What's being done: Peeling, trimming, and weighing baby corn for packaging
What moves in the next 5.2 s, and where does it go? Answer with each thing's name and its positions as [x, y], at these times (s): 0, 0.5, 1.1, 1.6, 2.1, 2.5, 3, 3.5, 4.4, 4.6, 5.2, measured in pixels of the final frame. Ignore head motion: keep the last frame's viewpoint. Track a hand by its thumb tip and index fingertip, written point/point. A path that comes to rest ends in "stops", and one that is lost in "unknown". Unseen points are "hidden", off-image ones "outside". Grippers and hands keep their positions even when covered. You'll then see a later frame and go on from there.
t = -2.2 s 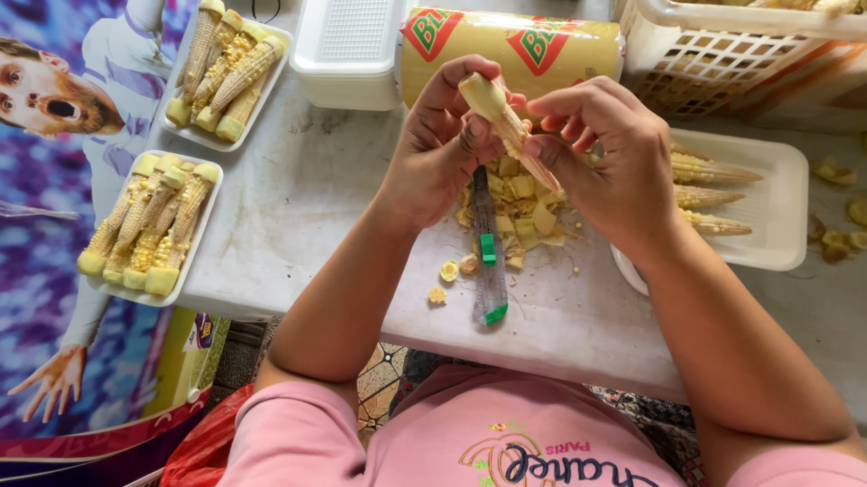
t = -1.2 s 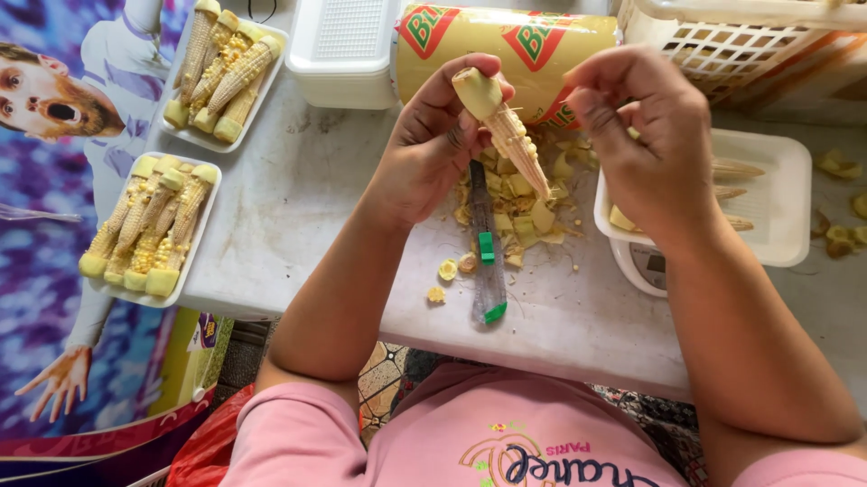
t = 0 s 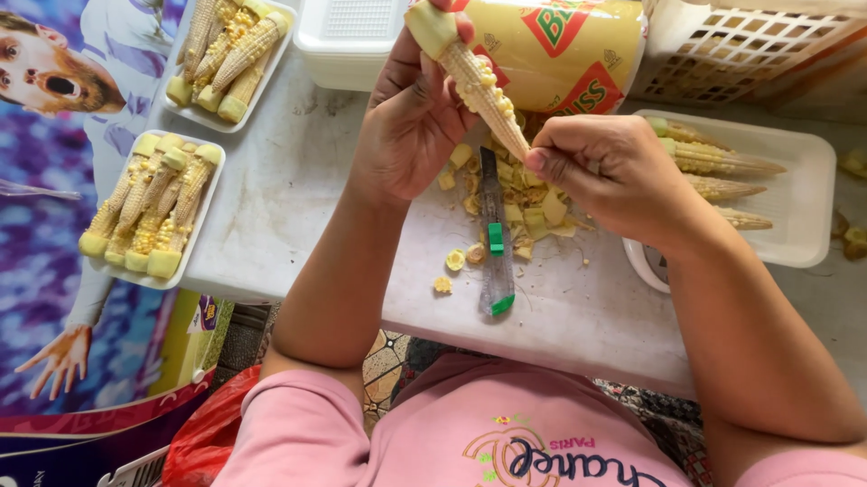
baby corn cob: [471, 78] [470, 82] [468, 65] [493, 70] [494, 71] [482, 63] [489, 61] [483, 56] [438, 71] [440, 69] [533, 123]
clear and green utility knife: [494, 235] [494, 235] [494, 235] [494, 235] [494, 235] [494, 235] [494, 235] [494, 235] [489, 230] [484, 225] [628, 113]
left hand: [435, 72]/[442, 8] [434, 62]/[446, 5] [429, 49]/[429, 13] [448, 53]/[454, 33] [456, 60]/[454, 22] [442, 59]/[437, 12] [443, 61]/[434, 13] [435, 58]/[425, 5] [406, 50]/[424, 10] [415, 50]/[430, 4] [543, 137]/[556, 93]
right hand: [528, 153]/[542, 177] [550, 128]/[539, 129] [542, 147]/[541, 94] [580, 86]/[584, 107] [558, 111]/[570, 133] [562, 104]/[564, 120] [542, 123]/[557, 111] [604, 106]/[569, 77] [478, 245]/[504, 207] [486, 239]/[500, 197] [582, 98]/[591, 96]

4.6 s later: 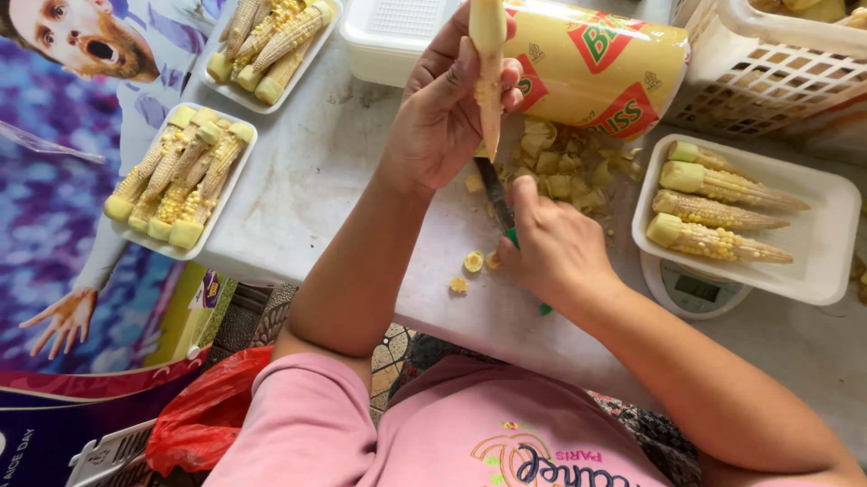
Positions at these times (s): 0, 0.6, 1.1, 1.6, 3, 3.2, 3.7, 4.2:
baby corn cob: [488, 74] [574, 135] [570, 134] [566, 113] [562, 128] [556, 106] [547, 95] [553, 126]
clear and green utility knife: [509, 230] [680, 132] [650, 138] [648, 132] [684, 151] [685, 150] [649, 153] [645, 156]
left hand: [467, 53]/[487, 11] [582, 149]/[600, 109] [587, 147]/[603, 103] [571, 121]/[587, 97] [580, 145]/[579, 88] [568, 117]/[570, 72] [548, 99]/[564, 85] [531, 95]/[595, 106]
right hand: [505, 245]/[524, 206] [626, 116]/[633, 116] [599, 123]/[604, 124] [674, 106]/[616, 97] [640, 108]/[651, 120] [653, 102]/[667, 113] [595, 147]/[618, 80] [586, 153]/[608, 60]

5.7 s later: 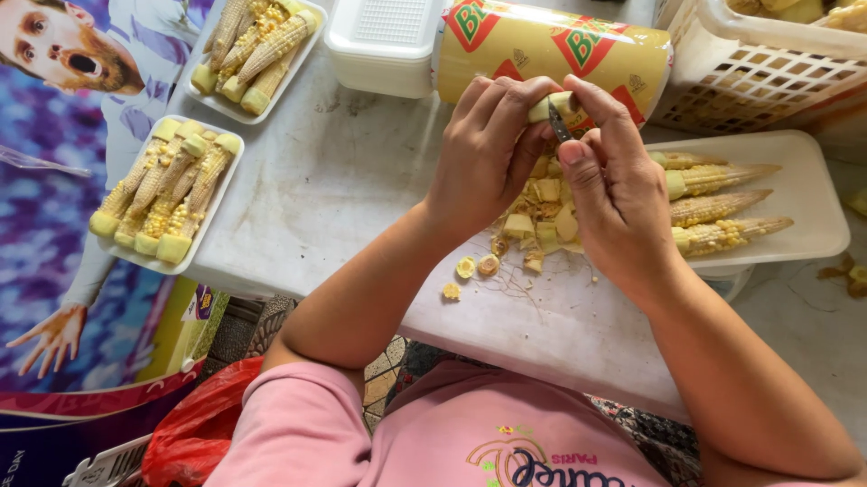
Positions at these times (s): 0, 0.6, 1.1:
left hand: [544, 122]/[550, 87] [567, 131]/[563, 92] [550, 124]/[557, 86]
right hand: [571, 143]/[572, 83] [587, 128]/[583, 115] [577, 135]/[573, 91]

